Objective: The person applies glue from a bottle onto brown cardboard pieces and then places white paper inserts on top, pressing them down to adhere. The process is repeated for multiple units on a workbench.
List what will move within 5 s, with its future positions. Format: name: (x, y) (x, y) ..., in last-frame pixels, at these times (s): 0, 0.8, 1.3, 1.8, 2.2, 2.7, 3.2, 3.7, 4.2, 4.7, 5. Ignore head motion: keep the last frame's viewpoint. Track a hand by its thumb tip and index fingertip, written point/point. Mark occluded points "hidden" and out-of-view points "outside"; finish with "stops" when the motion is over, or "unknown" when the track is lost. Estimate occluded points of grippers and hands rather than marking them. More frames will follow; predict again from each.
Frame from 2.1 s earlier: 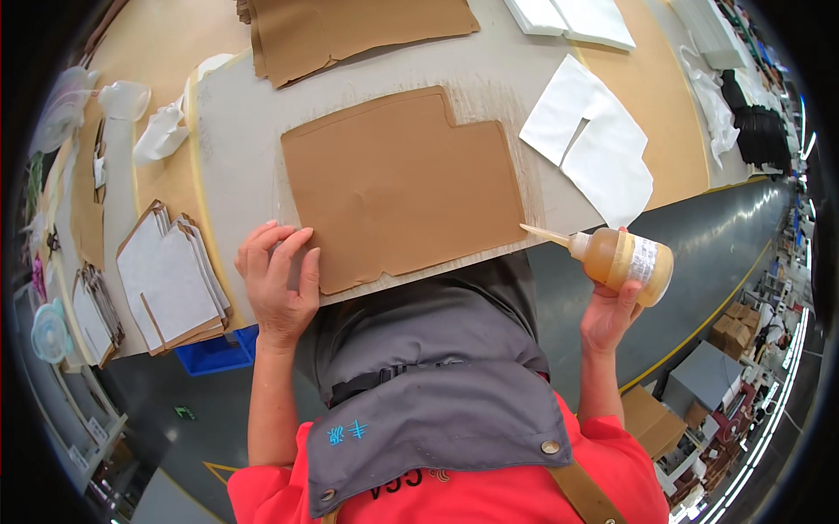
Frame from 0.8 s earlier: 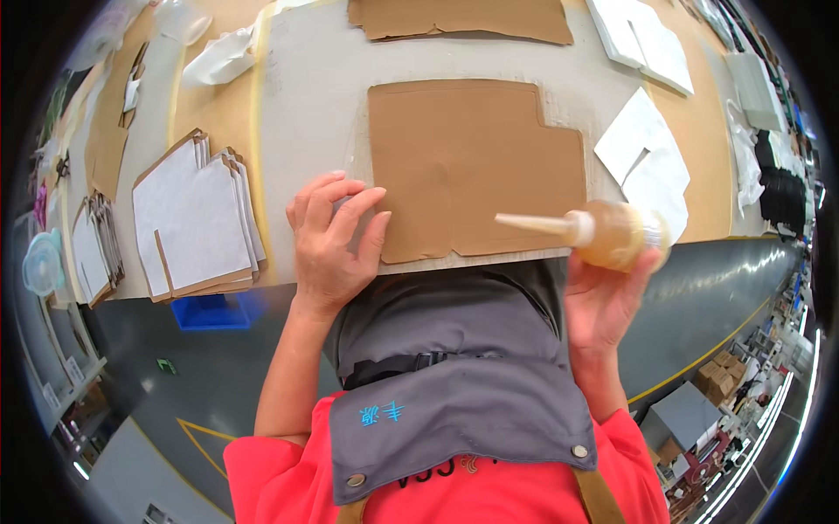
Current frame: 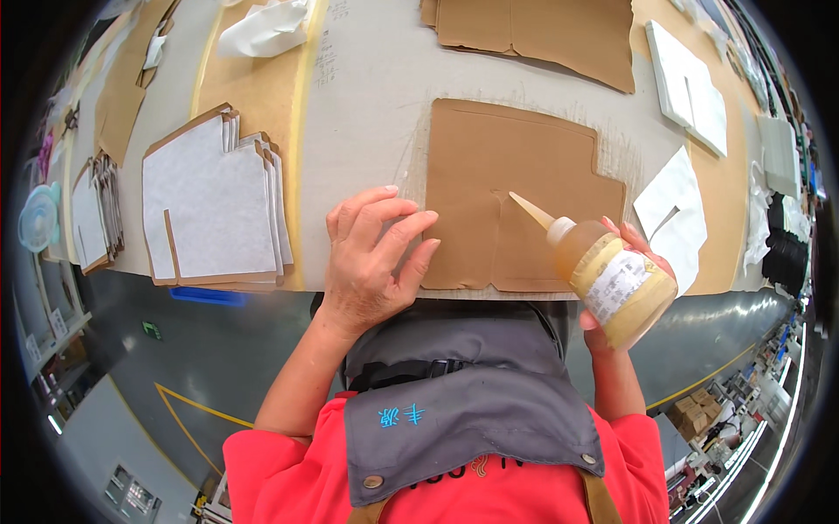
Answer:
amber glue squeeze bottle: (606, 275) (617, 291) (595, 333) (654, 245) (621, 226) (612, 258) (602, 289) (572, 259) (602, 127) (593, 131) (589, 163)
left hand: (424, 241)/(428, 218) (424, 236)/(427, 215) (423, 234)/(426, 212) (423, 237)/(426, 218) (424, 240)/(427, 219) (426, 236)/(427, 218) (424, 234)/(426, 217) (408, 221)/(416, 204) stops
right hand: (559, 331)/(642, 246) (604, 333)/(641, 246) (563, 396)/(634, 308) (686, 278)/(667, 214) (636, 259)/(647, 194) (623, 297)/(638, 217) (605, 331)/(620, 243) (611, 284)/(576, 220) (630, 146)/(607, 104) (610, 144)/(595, 106) (610, 179)/(596, 131)

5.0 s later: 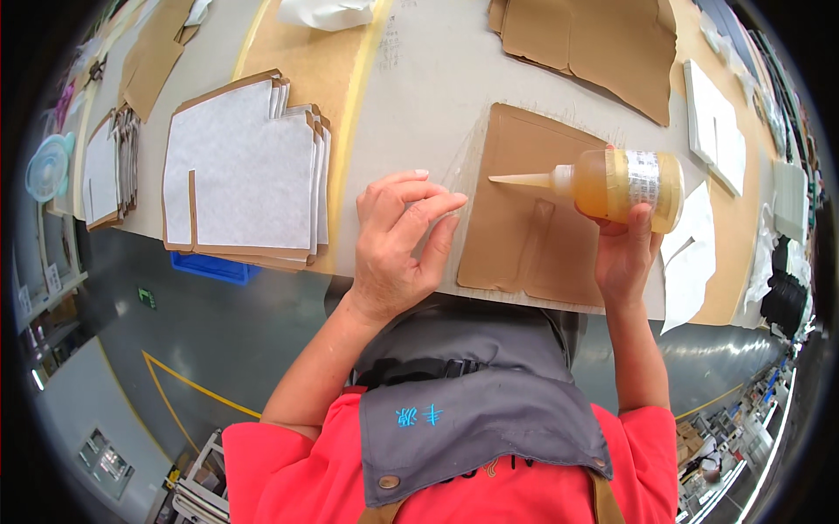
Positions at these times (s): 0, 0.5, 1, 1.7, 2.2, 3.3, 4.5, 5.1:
amber glue squeeze bottle: (624, 187) (604, 253) (609, 298) (744, 248) stops
white slotted paper insert: (691, 248) (691, 248) (691, 248) (691, 248) (691, 248) (732, 296) (558, 249) (565, 229)
right hand: (645, 204)/(634, 158) (615, 292)/(620, 209) (622, 348)/(635, 254) (724, 225)/(745, 217) unknown

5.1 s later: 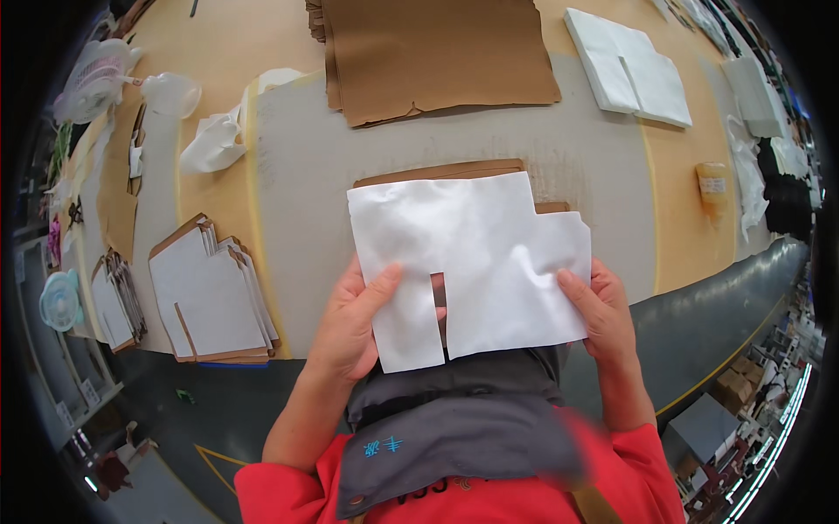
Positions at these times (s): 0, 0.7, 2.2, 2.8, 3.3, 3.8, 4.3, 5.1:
white slotted paper insert: (467, 265) (470, 250) stops
left hand: (395, 265)/(402, 236) (396, 246)/(402, 215) (398, 247)/(403, 217) (402, 260)/(402, 228) (401, 278)/(380, 232) (398, 295)/(376, 230) (396, 293)/(382, 239) (391, 292)/(389, 248)
right hand: (562, 272)/(549, 256) (563, 258)/(555, 236) stops

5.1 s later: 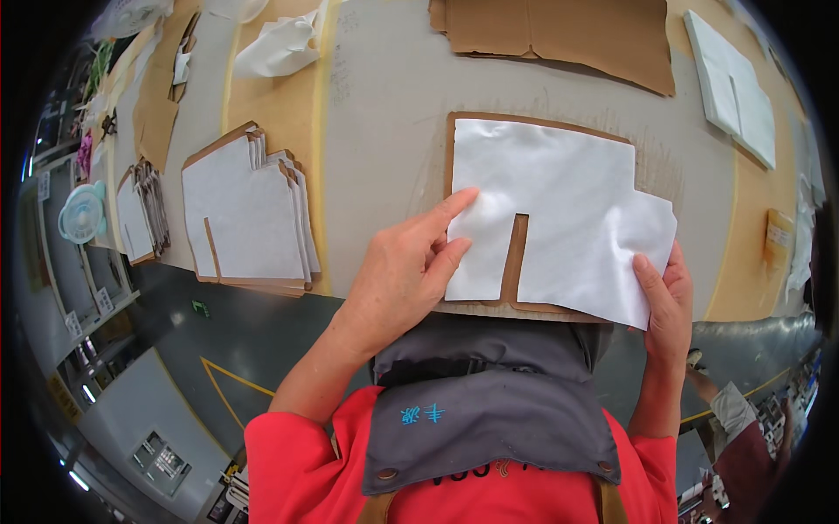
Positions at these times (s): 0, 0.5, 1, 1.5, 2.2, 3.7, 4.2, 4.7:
white slotted paper insert: (557, 216) (557, 215) (557, 216) (558, 218) (557, 217) (555, 210) (550, 198) (554, 185)
left hand: (461, 244)/(469, 195) (466, 262)/(473, 224) (466, 267)/(470, 242) (457, 273)/(464, 247) (481, 229)/(516, 189) (587, 244)/(626, 215) (612, 238)/(622, 214) (615, 243)/(621, 226)
right hand: (640, 253)/(639, 224) (642, 251)/(640, 223) (640, 254)/(639, 226) (640, 256)/(643, 221) (638, 256)/(638, 230) (639, 266)/(661, 229) (642, 252)/(663, 217) (641, 258)/(666, 221)

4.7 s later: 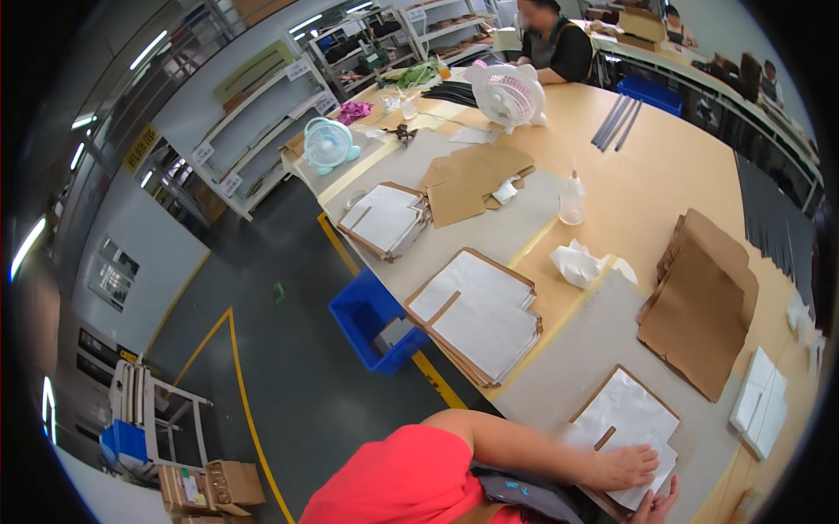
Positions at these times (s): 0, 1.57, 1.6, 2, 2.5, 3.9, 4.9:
left hand: (634, 484)/(644, 475) (626, 494)/(632, 487) (625, 494)/(631, 487) (617, 499)/(627, 490) (609, 491)/(637, 492) (612, 440)/(645, 430) (517, 440)/(541, 443)
right hand: (648, 489)/(672, 478) (645, 498)/(667, 489) (645, 498)/(666, 489) (640, 501)/(661, 490) (639, 523)/(661, 512) (601, 520)/(631, 498) (567, 462)/(573, 456)

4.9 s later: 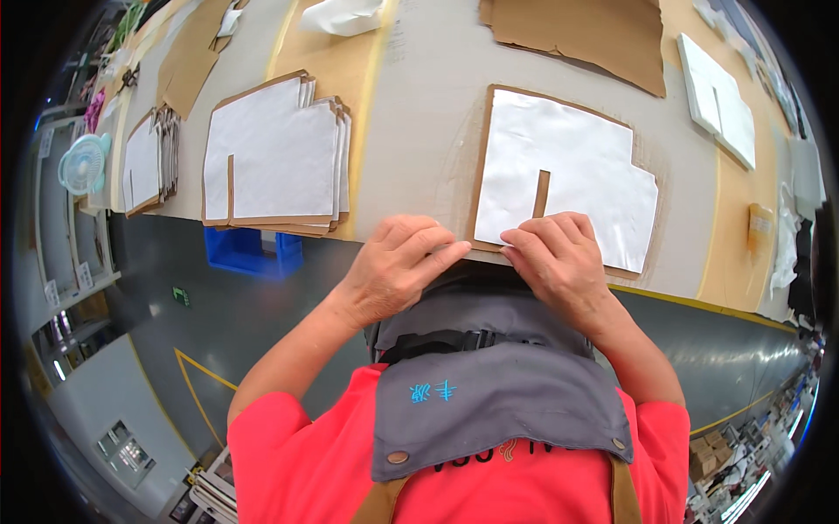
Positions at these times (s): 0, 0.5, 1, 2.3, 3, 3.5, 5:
white slotted paper insert: (568, 177) (570, 176) (567, 156) (571, 170) (569, 174) (569, 173) (564, 181)
left hand: (430, 260)/(462, 246) (439, 264)/(469, 246) (439, 269)/(470, 247) (431, 259)/(463, 240) (431, 261)/(462, 241) (428, 260)/(461, 241) (467, 257)/(510, 241)
right hand: (514, 250)/(516, 241) (511, 243)/(508, 242) (532, 192)/(536, 195) (519, 233)/(521, 226) (512, 240)/(507, 232) (508, 241)/(501, 231) (543, 298)/(550, 252)

